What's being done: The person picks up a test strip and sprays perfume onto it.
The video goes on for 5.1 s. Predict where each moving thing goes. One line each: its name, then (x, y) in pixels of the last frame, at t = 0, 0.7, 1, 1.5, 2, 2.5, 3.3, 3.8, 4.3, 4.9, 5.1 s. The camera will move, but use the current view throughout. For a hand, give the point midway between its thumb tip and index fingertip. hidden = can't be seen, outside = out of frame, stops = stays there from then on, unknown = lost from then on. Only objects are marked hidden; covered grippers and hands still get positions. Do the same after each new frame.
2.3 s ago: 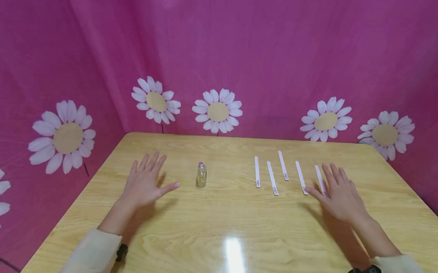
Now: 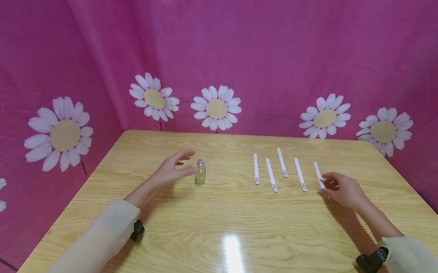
small glass perfume bottle: (201, 172) (200, 172) (200, 172) (200, 171) (201, 172) (202, 171) (204, 163) (201, 157) (201, 154) (205, 155) (207, 156)
white paper test strip: (319, 175) (319, 175) (319, 175) (319, 177) (318, 178) (314, 178) (304, 168) (295, 164) (291, 166) (286, 163) (284, 159)
left hand: (199, 159) (207, 165) (209, 166) (210, 169) (210, 170) (211, 170) (213, 161) (209, 155) (209, 151) (213, 152) (215, 153)
right hand: (319, 182) (321, 183) (321, 185) (323, 187) (323, 186) (322, 183) (308, 174) (300, 172) (295, 173) (290, 170) (288, 167)

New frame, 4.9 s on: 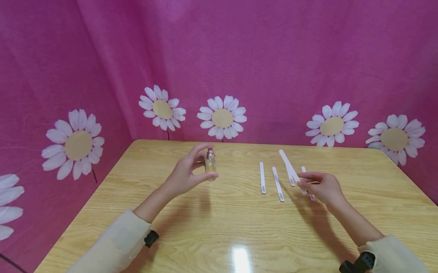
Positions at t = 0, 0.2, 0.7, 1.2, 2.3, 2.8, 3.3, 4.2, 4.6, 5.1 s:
small glass perfume bottle: (211, 162) (212, 164) (217, 166) (220, 167) (217, 166) (218, 166) (211, 161) (202, 164) stops
white paper test strip: (292, 171) (290, 167) (278, 169) (274, 165) (257, 170) (257, 169) (268, 171) (285, 173) (295, 176) (307, 177)
left hand: (218, 160) (220, 160) (225, 162) (227, 162) (225, 162) (226, 160) (220, 155) (210, 158) stops
right hand: (296, 178) (294, 175) (284, 177) (279, 175) (264, 180) (264, 179) (274, 179) (289, 181) (298, 184) (308, 184)

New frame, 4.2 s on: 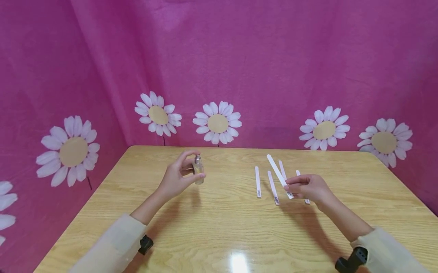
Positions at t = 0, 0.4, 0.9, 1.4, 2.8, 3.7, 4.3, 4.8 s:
white paper test strip: (280, 176) (287, 178) (299, 179) (312, 180) (316, 183) (319, 182) stops
right hand: (283, 184) (292, 187) (302, 187) (314, 188) (316, 191) (304, 193) stops

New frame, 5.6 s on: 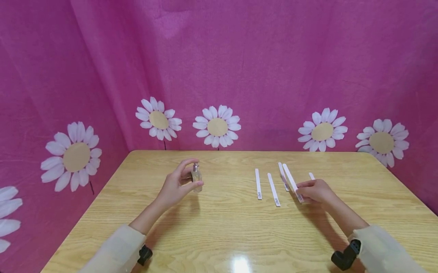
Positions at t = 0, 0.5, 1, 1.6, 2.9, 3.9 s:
small glass perfume bottle: (196, 177) (199, 177) (200, 176) (202, 176) (204, 178) (206, 178)
white paper test strip: (293, 183) (283, 183) (273, 186) (266, 184) (243, 181) (240, 183)
left hand: (205, 171) (207, 171) (209, 169) (210, 169) (213, 172) (215, 171)
right hand: (296, 188) (285, 189) (276, 191) (268, 190) (248, 187) (245, 188)

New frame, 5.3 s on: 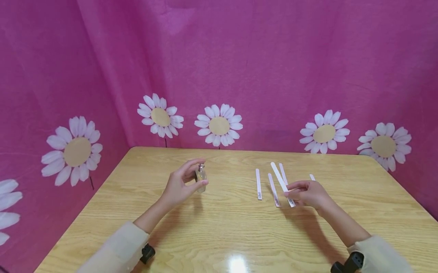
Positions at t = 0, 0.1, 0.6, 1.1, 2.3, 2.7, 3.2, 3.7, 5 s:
white paper test strip: (283, 184) (285, 184) (299, 188) (305, 193) (306, 197) (308, 192) stops
white paper test strip: (284, 174) (284, 174) (284, 174) (284, 174) (284, 174) (284, 174) (283, 177) (281, 178) (270, 178)
right hand: (284, 190) (287, 190) (299, 193) (306, 198) (305, 198) (299, 188) (286, 185) (286, 184) (274, 183)

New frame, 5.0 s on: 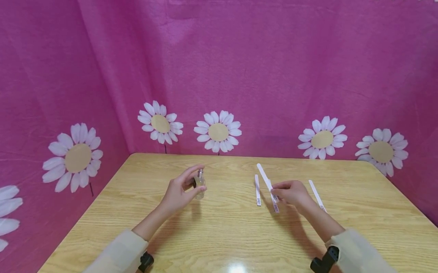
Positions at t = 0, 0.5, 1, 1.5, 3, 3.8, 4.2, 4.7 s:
white paper test strip: (268, 183) (256, 183) (252, 184) (251, 183) (242, 188) (241, 189) (242, 190) (254, 192)
right hand: (272, 188) (261, 190) (257, 191) (255, 192) (247, 196) (246, 198) (247, 198) (258, 200)

